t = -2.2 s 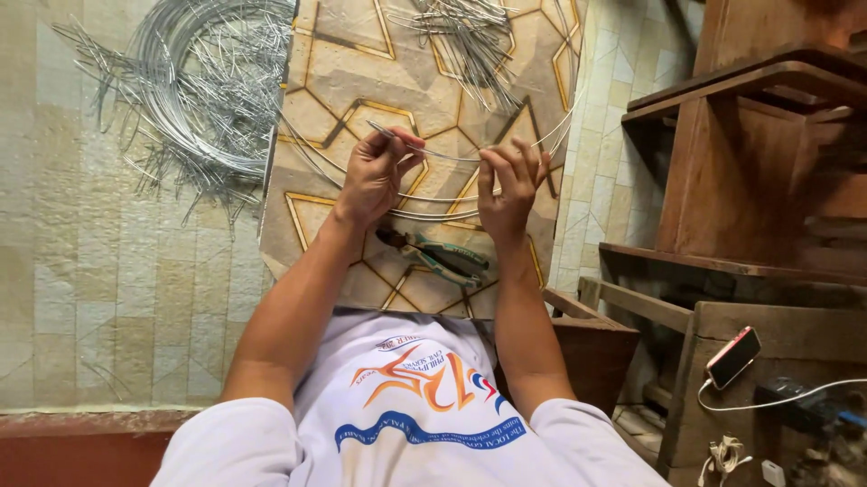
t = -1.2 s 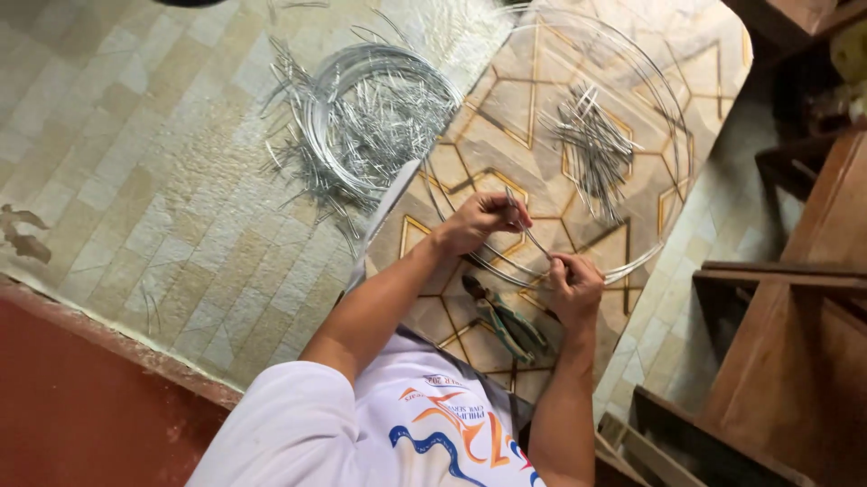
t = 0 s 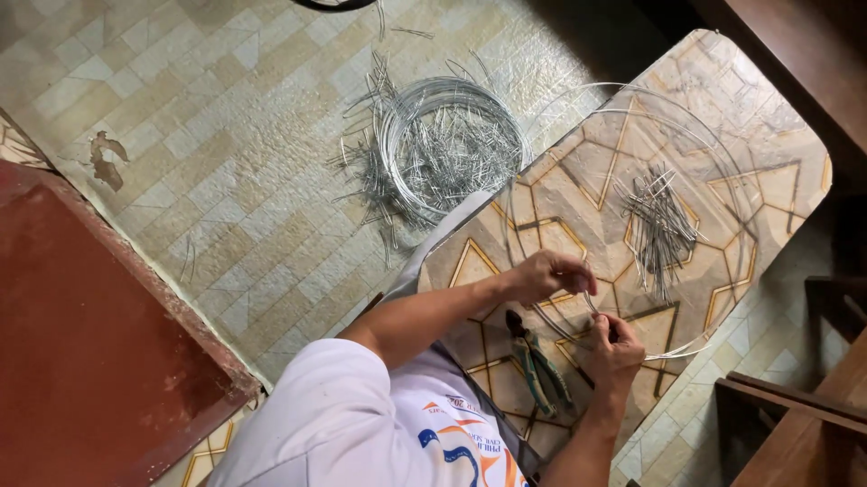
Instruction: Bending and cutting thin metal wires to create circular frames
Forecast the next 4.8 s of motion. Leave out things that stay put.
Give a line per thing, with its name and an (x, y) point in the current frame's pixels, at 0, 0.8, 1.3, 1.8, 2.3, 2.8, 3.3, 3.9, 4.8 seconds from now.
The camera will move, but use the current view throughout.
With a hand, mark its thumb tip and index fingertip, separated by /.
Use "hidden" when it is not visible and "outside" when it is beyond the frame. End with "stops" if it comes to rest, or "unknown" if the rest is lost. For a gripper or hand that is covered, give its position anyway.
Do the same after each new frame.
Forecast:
long looped silver wire: (596, 315) (603, 329) (658, 357) (613, 344) (608, 332) (616, 322) (616, 315) (612, 319) (615, 325)
short folded wire piece: (588, 291) (588, 311) (590, 278) (592, 251) (585, 255) stops
left hand: (586, 285)/(597, 282) (598, 321)/(596, 329) (643, 359)/(663, 365) (603, 283)/(625, 278) (594, 317)/(609, 315) (607, 298)/(606, 295) (603, 307)/(599, 303) (586, 314)/(585, 303) (593, 315)/(587, 308)
right hand: (601, 314)/(598, 312) (597, 313)/(596, 315) (598, 326)/(599, 320) (609, 329)/(603, 329) (608, 315)/(614, 314) (625, 321)/(624, 330) (601, 297)/(618, 317) (603, 297)/(611, 317) (604, 312)/(602, 318)

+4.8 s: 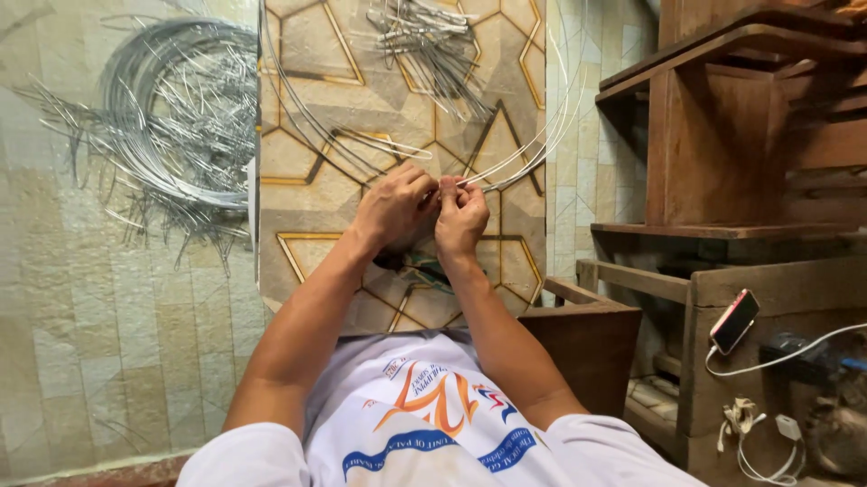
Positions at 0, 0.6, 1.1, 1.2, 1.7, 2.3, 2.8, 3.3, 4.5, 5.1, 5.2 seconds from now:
long looped silver wire: (463, 183) (463, 187) (475, 181) (489, 177) (477, 192) (463, 189) (466, 186) (466, 187) (468, 184) (476, 184) (487, 180)
green-handled cutting pliers: (423, 271) (423, 271) (423, 271) (423, 271) (423, 271) (437, 278) (503, 231) (511, 216) (508, 212) (491, 233) (488, 232)
left hand: (437, 197)/(427, 194) (439, 205)/(429, 200) (466, 172)/(465, 170) (490, 175)/(485, 173) (452, 187)/(465, 172) (451, 185)/(432, 192) (449, 185)/(428, 194) (450, 184)/(429, 194) (452, 190)/(432, 197) (465, 197)/(459, 183) (475, 190)/(470, 183)
right hand: (448, 177)/(453, 180) (447, 179)/(453, 182) (450, 180)/(452, 181) (459, 186)/(456, 186) (446, 192)/(446, 198) (433, 304)/(454, 267) (520, 241)/(516, 260) (527, 226)/(522, 241) (492, 243)/(510, 231) (472, 259)/(489, 250) (471, 260)/(487, 251)

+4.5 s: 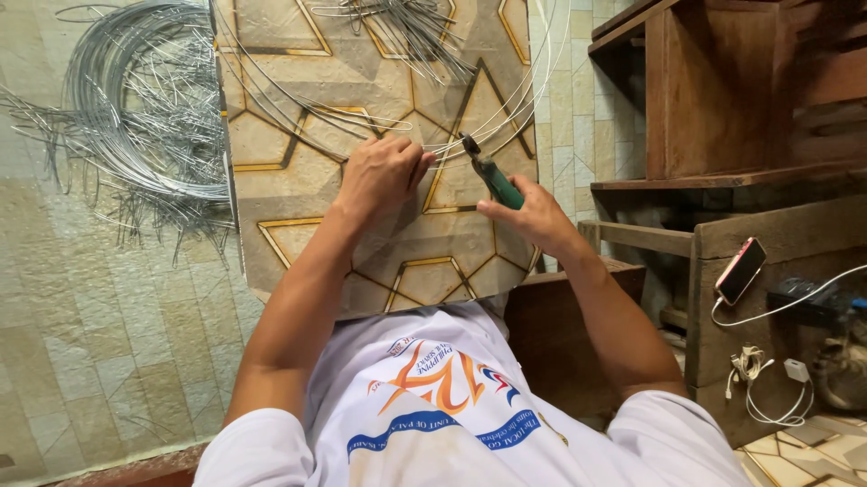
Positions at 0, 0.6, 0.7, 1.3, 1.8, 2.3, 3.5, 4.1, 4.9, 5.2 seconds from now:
long looped silver wire: (447, 149) (456, 148) (467, 143) (465, 149) (434, 162) (453, 164) (465, 154) (451, 159) (439, 165) (440, 166)
green-handled cutting pliers: (493, 176) (478, 200) (475, 199) (471, 205) (451, 246) stops
short folded wire piece: (363, 118) (363, 118) (363, 118) (363, 118) (363, 118) (363, 118) (397, 107) (311, 104) (368, 164) (371, 169)
short folded wire piece: hidden (361, 188) (361, 190) (362, 190) (311, 200) (303, 233) (405, 102) (312, 104) (365, 164) (369, 169)
left hand: (430, 157)/(411, 167) (445, 163)/(438, 149) (455, 155)/(450, 148) (460, 159)/(452, 161) (407, 197)/(402, 190) (392, 228)/(392, 217) (445, 116)/(429, 89) (313, 110)/(305, 98) (374, 172)/(374, 159) (373, 177)/(375, 161)
right hand: (478, 209)/(497, 196) (460, 228)/(477, 218) (458, 229)/(476, 219) (462, 227)/(476, 223) (455, 269)/(470, 233) (493, 140)/(486, 144) (482, 150)/(472, 157) (486, 150)/(477, 157) (499, 144)/(482, 148) (501, 143)/(484, 147)

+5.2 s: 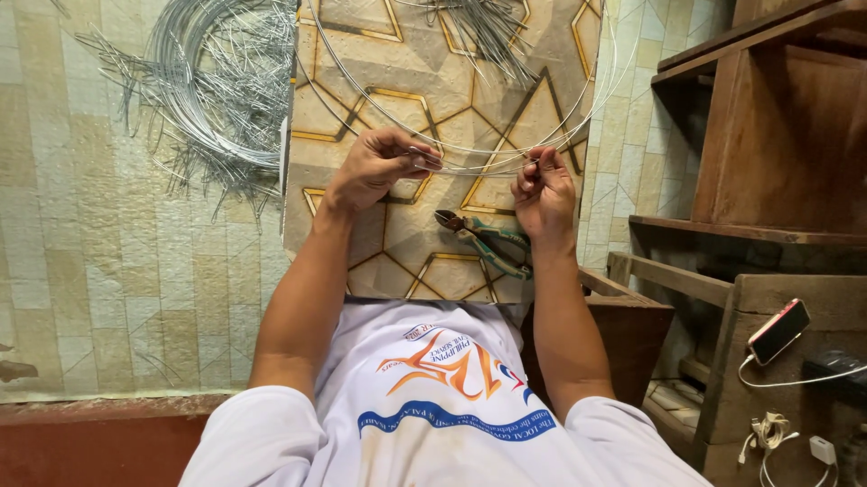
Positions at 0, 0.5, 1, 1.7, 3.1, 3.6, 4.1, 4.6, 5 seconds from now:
long looped silver wire: (488, 164) (492, 162) (495, 161) (487, 161) (473, 157) stops
short folded wire piece: (420, 154) (421, 145) (424, 148) (429, 164) (444, 154) (444, 157) (434, 153) (432, 152) (419, 151)
short folded wire piece: (420, 152) (421, 143) (424, 146) (429, 162) (443, 153) (444, 156) (434, 152) (432, 151) (419, 149)
left hand: (423, 161)/(428, 145) (419, 150)/(422, 137) (420, 153)/(423, 137) (434, 177)/(439, 154) (401, 145)/(407, 137) (444, 155)/(452, 143) (446, 154)/(448, 148) (445, 152)/(448, 149) (459, 158)/(456, 152)
right hand: (552, 150)/(534, 152) (550, 150)/(534, 152) (550, 150)/(534, 154) (552, 150)/(537, 150) (509, 157)/(519, 148) (504, 155)/(512, 152) (485, 158)/(495, 157) stops

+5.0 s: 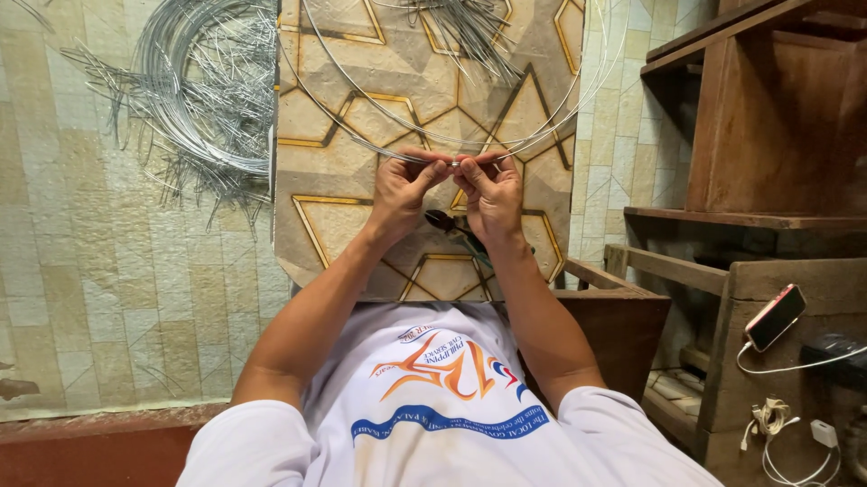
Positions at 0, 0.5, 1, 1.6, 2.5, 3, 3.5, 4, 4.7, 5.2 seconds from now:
long looped silver wire: (457, 162) (462, 162) (462, 162) (461, 163) (466, 176) (489, 186) (485, 202) (451, 216) (451, 185) (462, 197)
short folded wire piece: (406, 157) (396, 154) (400, 155) (410, 160) (438, 185) (459, 64) (436, 166) (404, 194) (425, 139) (425, 139)
short folded wire piece: (406, 154) (396, 151) (400, 152) (410, 159) (438, 182) (459, 61) (437, 163) (405, 190) (424, 133) (424, 133)
left hand: (447, 162)/(444, 156) (437, 160)/(434, 158) (435, 161)/(432, 158) (435, 163)/(432, 160) (454, 184)/(453, 179) (417, 67)/(430, 67) (402, 152)/(414, 151) (407, 152)/(411, 145) (436, 184)/(442, 179) (436, 181)/(440, 179)
right hand: (467, 160)/(478, 160) (474, 167)/(476, 162) (472, 163)/(469, 161) (467, 166)/(468, 166) (458, 176)/(456, 176) (452, 196)/(454, 197) (449, 218)/(449, 216) (434, 224)/(432, 220) (444, 183)/(445, 178) (458, 190)/(510, 171)

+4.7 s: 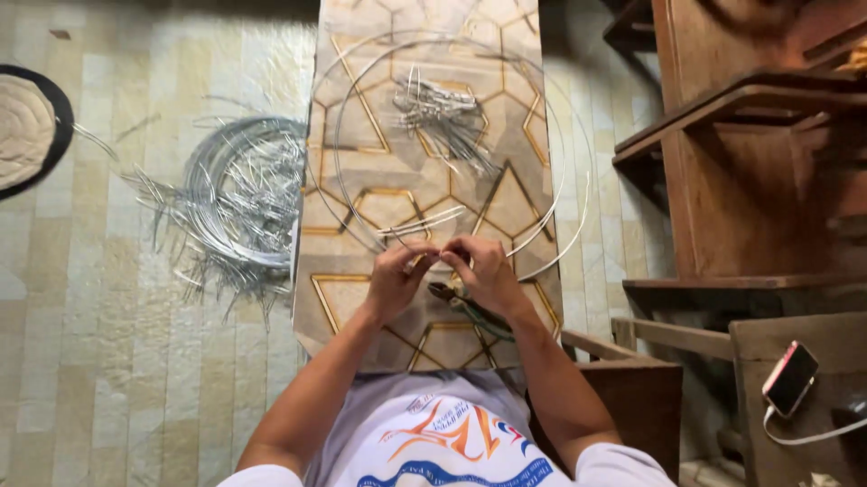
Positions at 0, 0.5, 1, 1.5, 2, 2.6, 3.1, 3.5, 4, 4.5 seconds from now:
long looped silver wire: (447, 257) (458, 267) (451, 266) (446, 264) (454, 254) (466, 252) (471, 252) (469, 252) (483, 249) (479, 252)
green-handled cutting pliers: (470, 310) (470, 310) (470, 310) (470, 310) (470, 310) (470, 310) (470, 310) (470, 310) (470, 310) (480, 283)
left hand: (435, 257)/(440, 253) (434, 254)/(438, 252) (432, 257)/(438, 258) (439, 258)/(438, 260) (445, 257)/(446, 254) (448, 258)/(449, 257) (453, 255)/(454, 253) (453, 255)/(454, 253) (474, 235)/(470, 228) (464, 253)/(470, 242)
right hand: (441, 255)/(442, 252) (454, 261)/(496, 243) (425, 257)/(505, 231) (428, 250)/(503, 234) (439, 253)/(503, 239) (453, 250)/(463, 246) (458, 251)/(463, 249) (458, 252)/(462, 250) (461, 253)/(463, 254) (456, 301)/(467, 268)

